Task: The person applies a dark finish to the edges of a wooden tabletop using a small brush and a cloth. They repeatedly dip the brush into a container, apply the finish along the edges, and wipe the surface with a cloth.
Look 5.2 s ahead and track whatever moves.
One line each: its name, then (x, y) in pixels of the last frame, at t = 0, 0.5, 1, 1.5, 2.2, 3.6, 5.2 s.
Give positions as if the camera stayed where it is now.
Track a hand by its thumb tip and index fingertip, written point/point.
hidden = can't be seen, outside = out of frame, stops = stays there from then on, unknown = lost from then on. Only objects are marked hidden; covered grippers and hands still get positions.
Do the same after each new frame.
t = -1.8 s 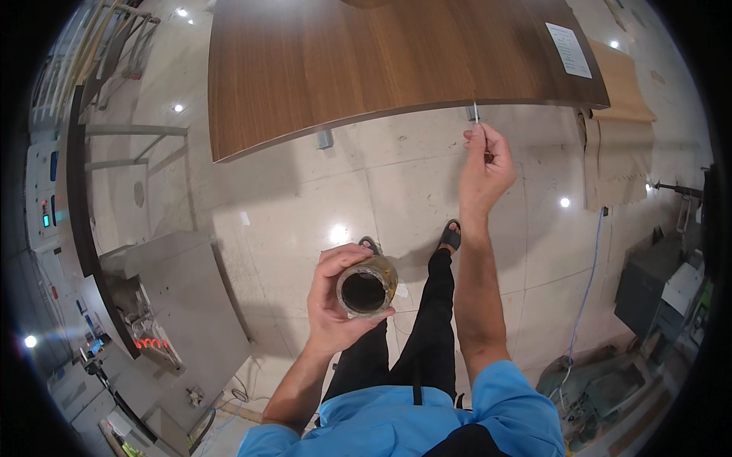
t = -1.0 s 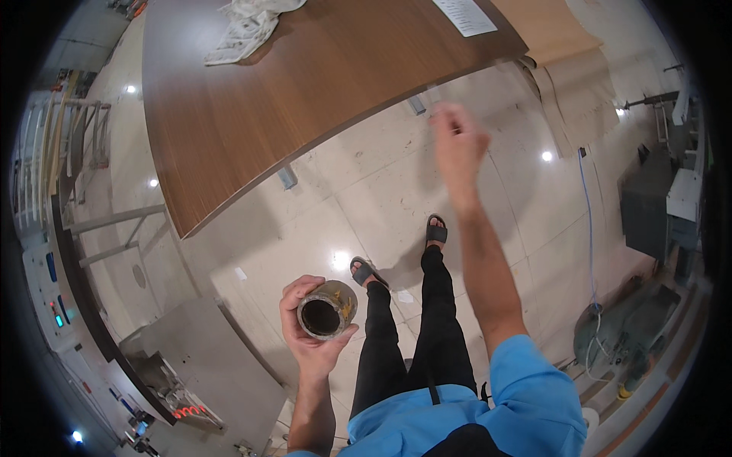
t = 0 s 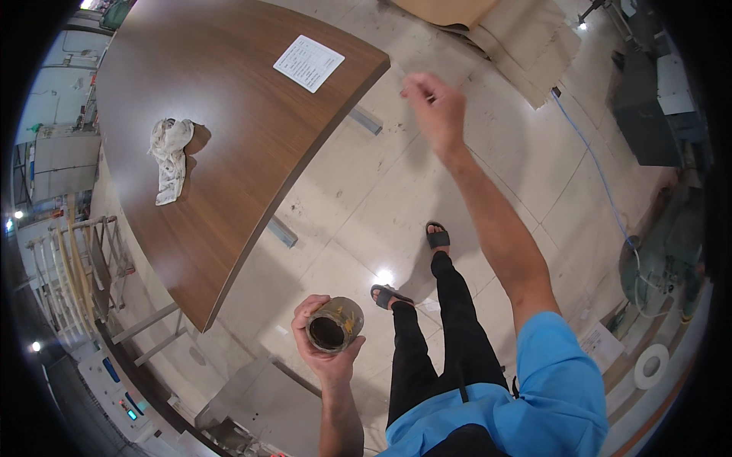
small jar of dark finish: (334, 326) (218, 372) outside outside outside hidden outside
small thin white brush: (403, 85) (169, 187) hidden hidden hidden hidden outside
stained white cloth: (170, 154) (170, 154) (95, 308) (137, 268) (192, 434) hidden (239, 160)
left hand: (366, 336)/(311, 307) (240, 384)/(207, 358) outside outside/(175, 456) outside unknown
right hand: (405, 80)/(403, 82) (177, 189)/(174, 185) (98, 311)/(99, 310) (123, 253)/(125, 240) (188, 430)/(190, 429) unknown

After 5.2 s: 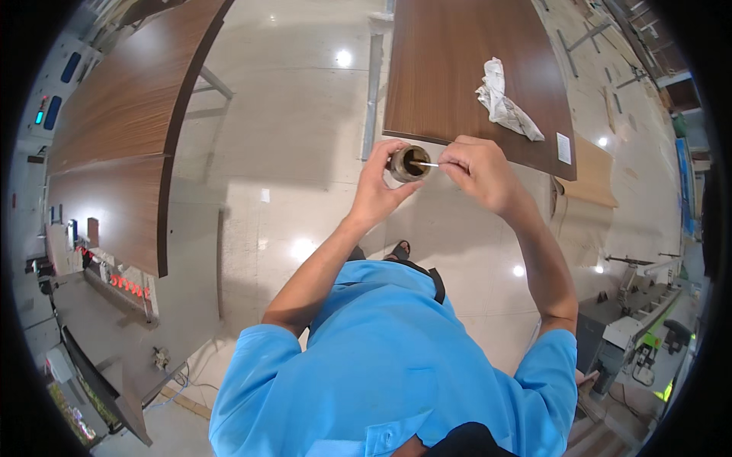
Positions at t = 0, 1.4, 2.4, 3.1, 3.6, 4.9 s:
small jar of dark finish: (408, 163) (497, 129) (494, 154) (451, 136) (418, 127) hidden
small thin white brush: (427, 165) (513, 134) (507, 141) (457, 121) (429, 115) (399, 109)
left hand: (414, 187)/(403, 152) (500, 140)/(496, 123) (495, 162)/(495, 148) (454, 145)/(452, 129) (422, 136)/(418, 120) unknown
right hand: (450, 172)/(454, 166) (515, 139)/(515, 138) (507, 144)/(507, 143) (457, 124)/(456, 123) (427, 119)/(428, 117) (400, 112)/(400, 111)

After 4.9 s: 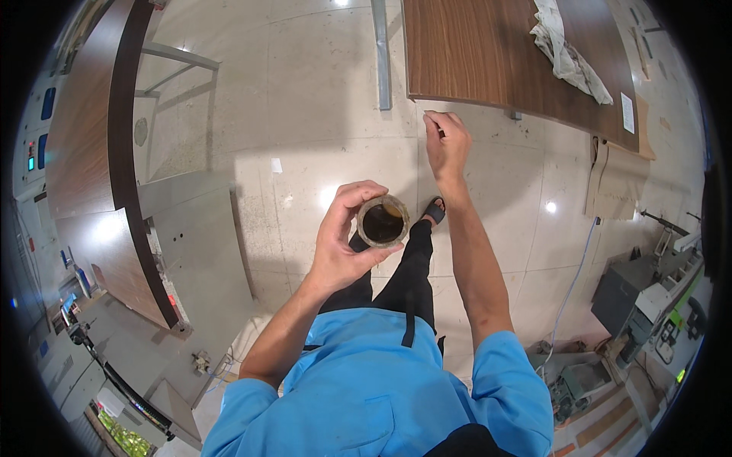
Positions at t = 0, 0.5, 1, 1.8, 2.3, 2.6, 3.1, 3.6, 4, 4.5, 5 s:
small jar of dark finish: hidden hidden (367, 185) (362, 175) (360, 188) (371, 196) (390, 209) (379, 212) (406, 209) (485, 215) (543, 218)
small thin white brush: (422, 109) (428, 97) (422, 86) (417, 82) (417, 88) (416, 95) (427, 104) (426, 100) (464, 106) (502, 116) (557, 132)
right hand: (428, 119)/(427, 115) (431, 103)/(433, 99) (425, 94)/(427, 90) (429, 92)/(423, 88) (423, 97)/(421, 95) (422, 106)/(424, 103) (431, 116)/(432, 112) (428, 113)/(429, 108) (463, 116)/(463, 113) (504, 128)/(505, 124) (558, 140)/(557, 139)

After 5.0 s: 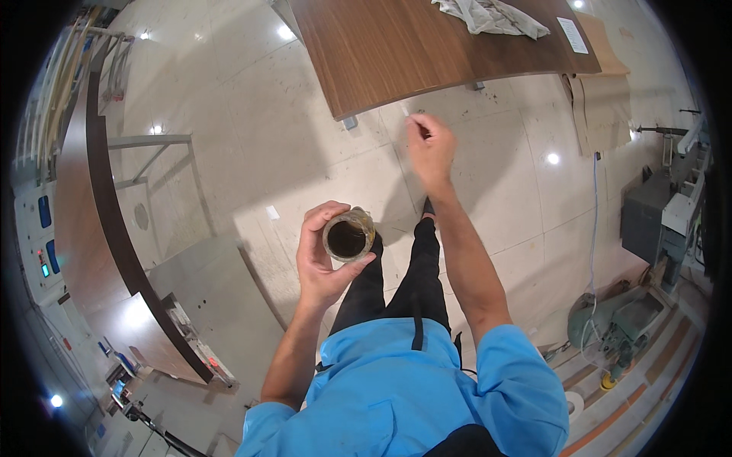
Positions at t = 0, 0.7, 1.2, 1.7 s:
small jar of dark finish: (349, 235) (408, 210) (484, 202) (578, 219)
small thin white brush: (406, 112) (475, 91) (536, 86) (588, 109)
left hand: (373, 259)/(337, 212) (431, 235)/(401, 184) (498, 226)/(480, 174) (580, 239)/(578, 196)
right hand: (410, 120)/(411, 119) (479, 99)/(478, 97) (539, 96)/(539, 95) (590, 117)/(590, 115)

